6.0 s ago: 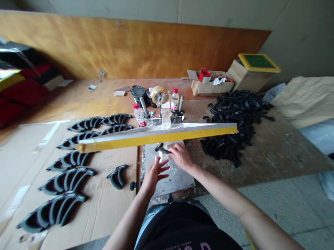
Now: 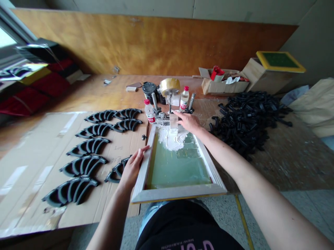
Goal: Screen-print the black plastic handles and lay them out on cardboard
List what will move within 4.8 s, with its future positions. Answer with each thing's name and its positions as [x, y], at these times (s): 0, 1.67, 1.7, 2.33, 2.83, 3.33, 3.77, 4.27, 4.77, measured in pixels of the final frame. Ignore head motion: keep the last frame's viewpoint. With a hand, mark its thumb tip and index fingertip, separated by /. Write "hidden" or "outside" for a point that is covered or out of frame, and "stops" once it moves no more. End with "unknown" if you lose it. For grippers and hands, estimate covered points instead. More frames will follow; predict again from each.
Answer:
screen-printing frame with yellow edge: [176, 160] [171, 128] [171, 128] [171, 128] [171, 128] [171, 128] [171, 128] [173, 127] [176, 161]
small wooden squeegee: [174, 122] [174, 114] stops
black plastic handle: hidden [131, 156] [132, 155] [129, 135] [131, 136] stops
black plastic handle: hidden [124, 161] [125, 160] [124, 136] [125, 137] stops
black plastic handle: hidden [117, 166] [119, 165] [118, 138] [120, 139] stops
black plastic handle: [111, 178] [114, 171] [114, 171] [112, 140] [114, 140] [115, 141] stops
black plastic handle: hidden [105, 178] [105, 178] [105, 142] [107, 143] [109, 143] stops
black plastic handle: hidden hidden hidden hidden hidden [242, 153] [198, 145] [175, 146] hidden
right hand: [179, 121]/[176, 112] [130, 170]/[130, 164] [132, 168]/[131, 163] [128, 148]/[127, 140] [211, 144]/[209, 141] [233, 154]/[232, 154] [194, 149]/[191, 145] [174, 150]/[170, 143] unknown

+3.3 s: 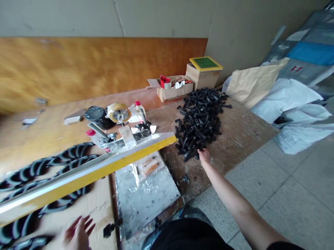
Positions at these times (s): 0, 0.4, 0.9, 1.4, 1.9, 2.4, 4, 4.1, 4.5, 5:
screen-printing frame with yellow edge: [120, 161] [120, 161] [120, 156] [144, 188] [147, 183] [148, 183] [129, 148] [129, 148] [130, 148] [146, 184]
small wooden squeegee: [126, 135] [126, 135] [126, 135] [126, 135] [136, 172] [127, 169] [81, 161] stops
black plastic handle: [200, 149] [154, 162] [134, 173] hidden hidden hidden [69, 239] stops
black plastic handle: hidden hidden hidden hidden hidden hidden [166, 149] [153, 157] [140, 171] hidden
left hand: [87, 218]/[84, 219] [75, 200]/[73, 199] [45, 178]/[64, 173] [94, 205]/[104, 196] [114, 200]/[115, 193] [111, 201]/[110, 194] unknown
right hand: [200, 149]/[200, 149] [162, 162]/[158, 160] [140, 175]/[134, 169] unknown

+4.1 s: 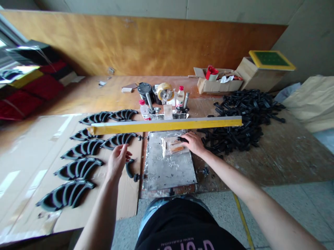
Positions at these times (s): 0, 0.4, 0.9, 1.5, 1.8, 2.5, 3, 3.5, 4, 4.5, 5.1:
screen-printing frame with yellow edge: [167, 125] [170, 124] [173, 159] [173, 158] [173, 158] [172, 123] [166, 129] [166, 129] [171, 146] [173, 158] [173, 158]
small wooden squeegee: [168, 112] [168, 112] [168, 112] [168, 147] [169, 148] [169, 112] [169, 112] [169, 112] [169, 112] [170, 133] [169, 145]
black plastic handle: [183, 140] [169, 147] hidden hidden hidden [174, 145] [132, 164] [124, 173] [123, 172] stops
left hand: [128, 146]/[128, 148] [128, 124]/[133, 122] [137, 153]/[143, 151] [148, 161]/[147, 157] [149, 161]/[147, 156] [128, 127]/[135, 124] [136, 164]/[140, 170] [127, 155]/[126, 161] [128, 137]/[140, 139] [149, 159]/[146, 153] [149, 159]/[145, 153]
right hand: [182, 143]/[181, 138] [170, 150]/[168, 148] [193, 130]/[190, 127] [175, 147]/[173, 149] [174, 147]/[171, 150] [185, 136]/[184, 131] [190, 147]/[184, 148] [189, 143]/[187, 140] unknown

